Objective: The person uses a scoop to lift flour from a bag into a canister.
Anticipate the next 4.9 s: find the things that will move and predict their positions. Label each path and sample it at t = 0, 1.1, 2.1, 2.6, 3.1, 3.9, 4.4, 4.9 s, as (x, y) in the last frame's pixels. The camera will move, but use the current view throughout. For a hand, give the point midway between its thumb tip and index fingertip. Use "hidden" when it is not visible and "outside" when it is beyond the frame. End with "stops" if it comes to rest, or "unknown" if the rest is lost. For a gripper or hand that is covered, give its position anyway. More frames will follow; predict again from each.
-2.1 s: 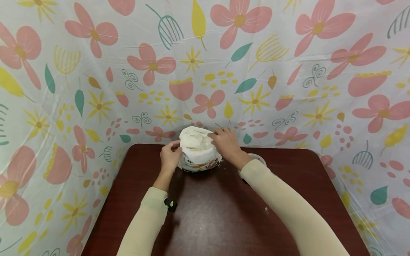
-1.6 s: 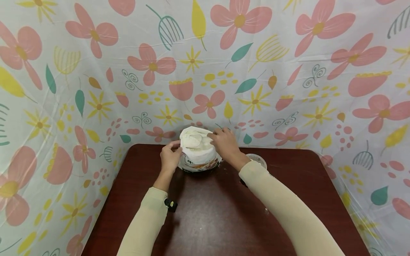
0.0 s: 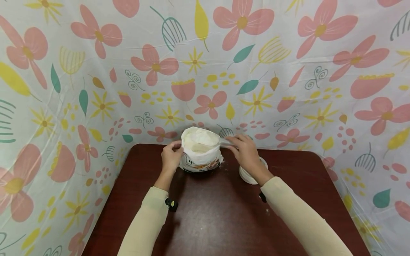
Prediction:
clear plastic scoop: (217, 141) (222, 140) (254, 148) (270, 159) (272, 165) (272, 165) (272, 163) (271, 162)
right hand: (232, 143) (242, 143) (280, 156) (295, 167) (294, 170) (292, 165) (290, 161) (286, 157)

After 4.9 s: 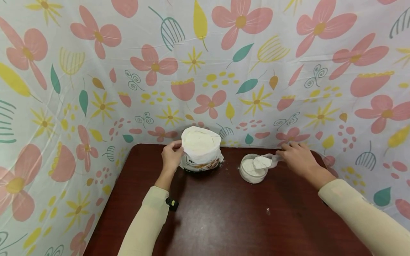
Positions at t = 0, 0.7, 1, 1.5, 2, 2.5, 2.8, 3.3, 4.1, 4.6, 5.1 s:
clear plastic scoop: (271, 161) (274, 162) (275, 159) (273, 155) (272, 157) (271, 163) (270, 164) (266, 165) (258, 153) (248, 141) (239, 136)
right hand: (286, 156) (289, 155) (290, 151) (288, 148) (290, 155) (294, 165) (293, 170) (288, 175) (281, 161) (274, 148) (264, 139)

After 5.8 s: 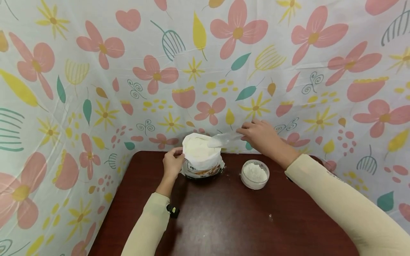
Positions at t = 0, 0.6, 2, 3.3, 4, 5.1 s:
clear plastic scoop: (227, 139) (221, 140) (213, 144) (210, 147) (208, 146) (212, 145)
right hand: (246, 136) (236, 136) (229, 137) (225, 141) (220, 140) (226, 144)

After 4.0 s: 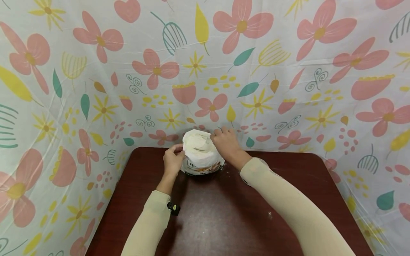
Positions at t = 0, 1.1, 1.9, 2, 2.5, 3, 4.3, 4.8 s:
clear plastic scoop: (209, 143) (213, 142) (216, 143) (216, 143) (218, 144) (221, 143) (257, 150) (270, 157)
right hand: (221, 137) (227, 141) (232, 146) (233, 146) (234, 146) (240, 146) (282, 157) (296, 165)

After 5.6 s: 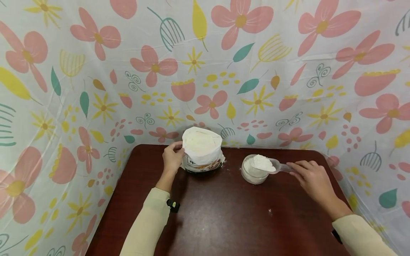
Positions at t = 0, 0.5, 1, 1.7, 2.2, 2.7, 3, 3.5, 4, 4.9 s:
clear plastic scoop: (272, 166) (273, 166) (272, 167) (273, 165) (273, 163) (272, 161) (271, 157) (272, 155) (272, 154) (273, 159)
right hand: (295, 169) (293, 167) (291, 164) (290, 161) (289, 158) (289, 155) (288, 152) (289, 148) (286, 146) (297, 160)

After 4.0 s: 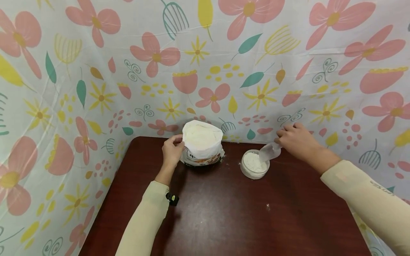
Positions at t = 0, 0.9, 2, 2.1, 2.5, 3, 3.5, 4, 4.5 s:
clear plastic scoop: (273, 149) (274, 155) (273, 163) (273, 162) (270, 160) (263, 153) (249, 144) (239, 135) (229, 127)
right hand: (288, 142) (298, 156) (294, 175) (294, 175) (290, 172) (285, 163) (273, 151) (264, 137) (253, 123)

